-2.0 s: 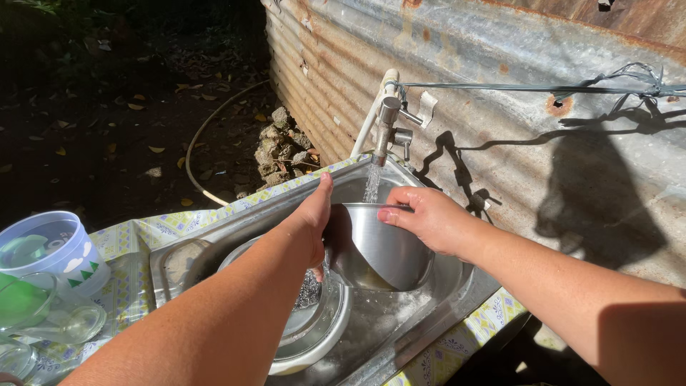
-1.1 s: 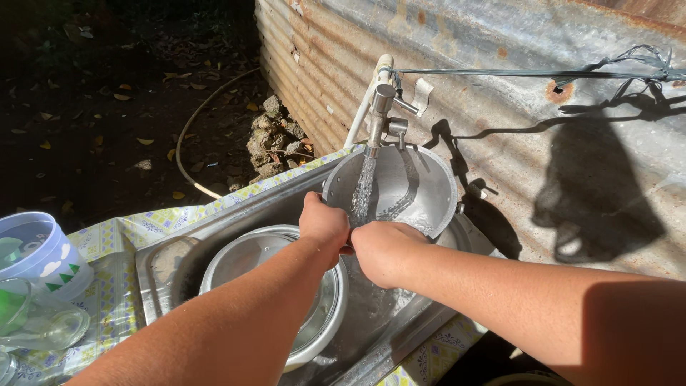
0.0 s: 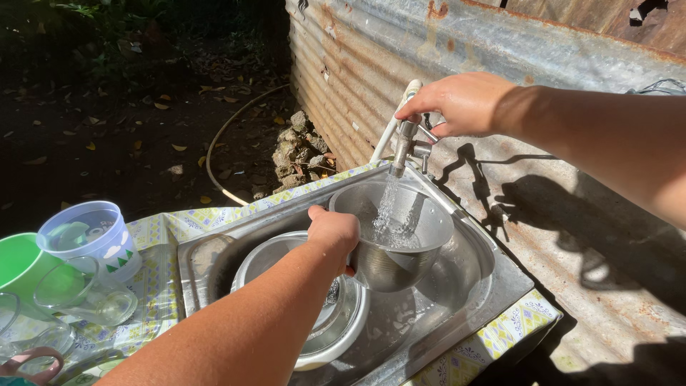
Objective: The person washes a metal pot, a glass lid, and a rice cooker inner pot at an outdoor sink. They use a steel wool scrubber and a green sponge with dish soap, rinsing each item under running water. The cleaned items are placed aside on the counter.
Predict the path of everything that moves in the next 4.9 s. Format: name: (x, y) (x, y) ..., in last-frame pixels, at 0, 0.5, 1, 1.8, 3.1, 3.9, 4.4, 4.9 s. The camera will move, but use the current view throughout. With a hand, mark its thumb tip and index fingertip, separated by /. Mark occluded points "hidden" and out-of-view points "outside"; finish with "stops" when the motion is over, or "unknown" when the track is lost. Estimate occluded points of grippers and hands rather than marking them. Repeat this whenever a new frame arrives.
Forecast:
metal pot with wire handle: (390, 234) (391, 243) (368, 269) (363, 359) outside outside outside (393, 358)
left hand: (348, 229)/(323, 214) (346, 241)/(324, 223) (318, 279)/(297, 258) outside/(259, 364) outside outside outside outside
right hand: (435, 136)/(402, 115) (411, 151)/(412, 120) (370, 247)/(367, 225) outside outside outside outside outside

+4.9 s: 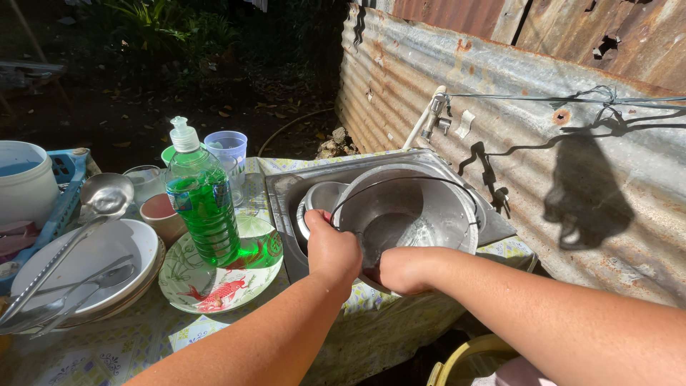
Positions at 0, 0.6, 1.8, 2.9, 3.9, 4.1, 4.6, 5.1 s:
metal pot with wire handle: (407, 223) (387, 206) (393, 193) (449, 156) (434, 167) stops
metal pot lid: (327, 204) (327, 204) (327, 204) (327, 204) (327, 204) (327, 204) (345, 209) (339, 215)
left hand: (343, 241)/(329, 220) (344, 231)/(353, 242) (355, 159)/(349, 184) (435, 222)/(445, 218) (421, 192)/(420, 197) (410, 180)/(412, 180) (325, 199)/(312, 183) (314, 193)/(298, 193)
right hand: (381, 282)/(386, 287) (398, 238)/(370, 226) (424, 158)/(418, 156) (438, 116)/(446, 116) (465, 126)/(459, 129) (430, 171)/(425, 170) (421, 173)/(416, 170) (421, 170)/(418, 167)

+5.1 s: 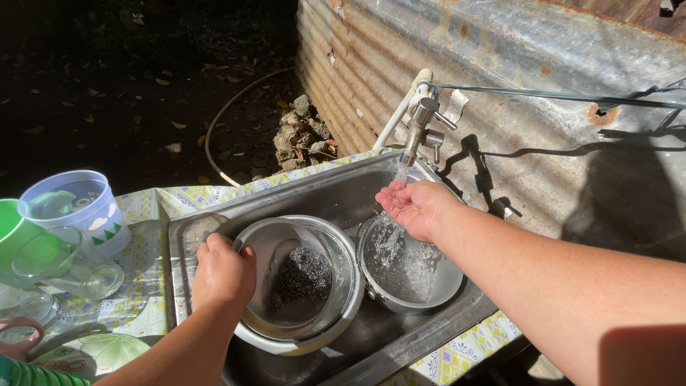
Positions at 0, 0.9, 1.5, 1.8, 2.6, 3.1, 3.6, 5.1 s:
metal pot lid: (287, 274) (403, 230) (387, 221) (414, 228) (413, 223) (411, 227) (388, 213) (394, 213)
left hand: (248, 248)/(227, 245) (351, 198)/(354, 208) (336, 199)/(344, 205) (352, 196)/(361, 202) (376, 176)/(391, 184) (405, 171)/(405, 184) (352, 188)/(338, 186) (354, 200)/(343, 209)
right hand: (399, 193)/(395, 188) (409, 186)/(398, 178) (411, 233)/(400, 201) (372, 250)/(367, 217) (409, 238)/(397, 222) (438, 190)/(423, 193) (426, 184)/(413, 192) (403, 277)/(384, 239)

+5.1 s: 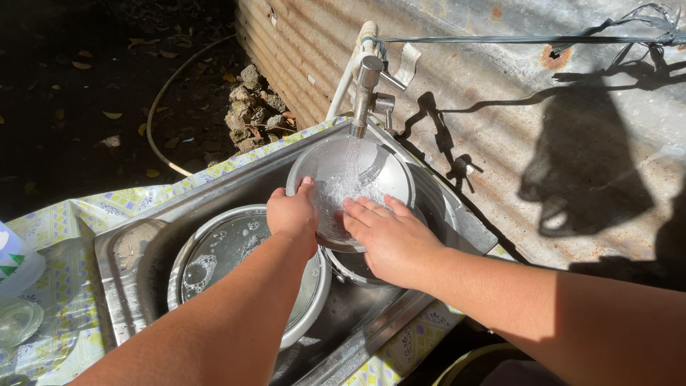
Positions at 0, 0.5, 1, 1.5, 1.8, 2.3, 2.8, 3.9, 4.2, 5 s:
metal pot with wire handle: (367, 263) (367, 263) (367, 263) (367, 263) (367, 263) (367, 263) (372, 239) (381, 291) (356, 346) (379, 229)
metal pot lid: (350, 191) (374, 186) (358, 188) (333, 186) (313, 197) (267, 200) (270, 195) (208, 197) (222, 206) (220, 220)
left hand: (309, 180)/(300, 191) (336, 195)/(323, 160) (356, 223)/(345, 198) (318, 201)/(316, 179) (294, 196)/(289, 174) (232, 169)/(243, 175) (241, 161)/(248, 174) (132, 231)/(173, 235) (146, 225)/(175, 237) (215, 244)/(187, 220)
right hand: (370, 254)/(345, 217) (375, 230)/(367, 226) (369, 219)/(350, 200) (346, 190)/(334, 181) (356, 169)/(343, 161) (350, 217)/(351, 219) (400, 262)/(391, 256) (333, 165)/(356, 192) (346, 213)/(350, 217) (385, 223)/(378, 198)

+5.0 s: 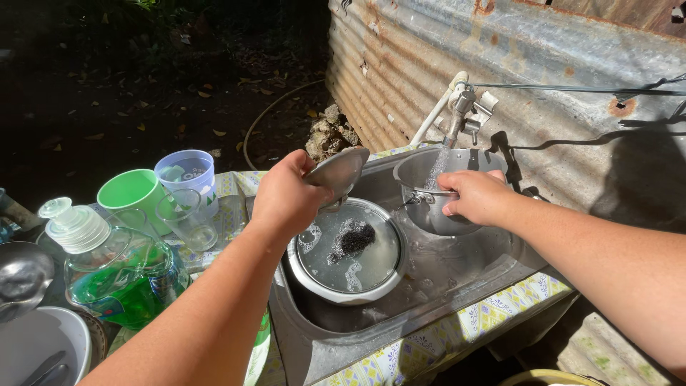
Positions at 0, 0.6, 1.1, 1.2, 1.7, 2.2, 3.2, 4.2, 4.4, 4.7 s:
metal pot with wire handle: (448, 191) (440, 189) (463, 200) (469, 204) (513, 192) (541, 149) (438, 307) (467, 337) (463, 333) (457, 336)
metal pot lid: (334, 177) (341, 215) (360, 224) (362, 225) (370, 220) (399, 206) (385, 182) (472, 283) (460, 279) (456, 279)
left hand: (329, 193)/(313, 175) (342, 242)/(362, 233) (360, 258)/(376, 246) (366, 258)/(381, 246) (387, 246)/(390, 242) (392, 205)/(386, 194) (372, 168)/(363, 174) (457, 270)/(449, 238) (403, 268)/(378, 225) (395, 269)/(379, 236)
right hand: (446, 212)/(441, 191) (437, 210)/(433, 191) (466, 233)/(456, 216) (473, 241)/(456, 224) (496, 235)/(451, 240) (502, 200)/(470, 205) (455, 342)/(438, 324) (486, 354)/(477, 340) (476, 354)/(475, 341) (476, 351)/(477, 340)

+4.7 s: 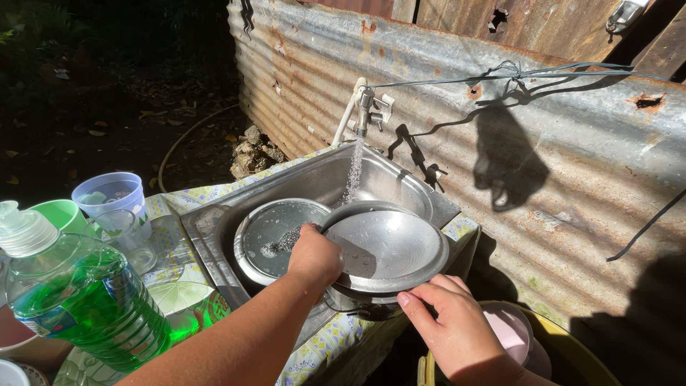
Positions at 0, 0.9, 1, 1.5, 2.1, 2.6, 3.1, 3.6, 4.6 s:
metal pot with wire handle: (382, 281) (387, 286) (388, 286) (374, 283) (366, 293) (356, 301) (323, 318) (303, 329) (289, 340)
metal pot lid: (383, 249) (392, 268) (393, 271) (383, 271) (369, 282) (364, 291) (332, 312) (308, 316) (294, 328)
green dish soap bottle: (86, 300) (86, 300) (86, 300) (86, 300) (57, 310) (120, 225) (89, 250) stops
plate with red fish pattern: (163, 332) (163, 332) (163, 332) (163, 332) (163, 332) (163, 332) (163, 332) (163, 332) (118, 375)
left hand: (332, 253)/(315, 229) (343, 268)/(321, 238) (344, 264)/(321, 238) (229, 239)/(220, 216) (63, 233)/outside (125, 173)/(87, 149) (136, 176)/(106, 130) (248, 287)/(223, 261) outside/(190, 362)
right hand: (404, 300)/(406, 293) (404, 259)/(423, 221) (409, 255)/(410, 243) (407, 253)/(402, 244) (395, 260)/(390, 249) (390, 267)/(390, 252) (364, 288)/(357, 275) (341, 291)/(336, 278) (329, 300)/(330, 283)

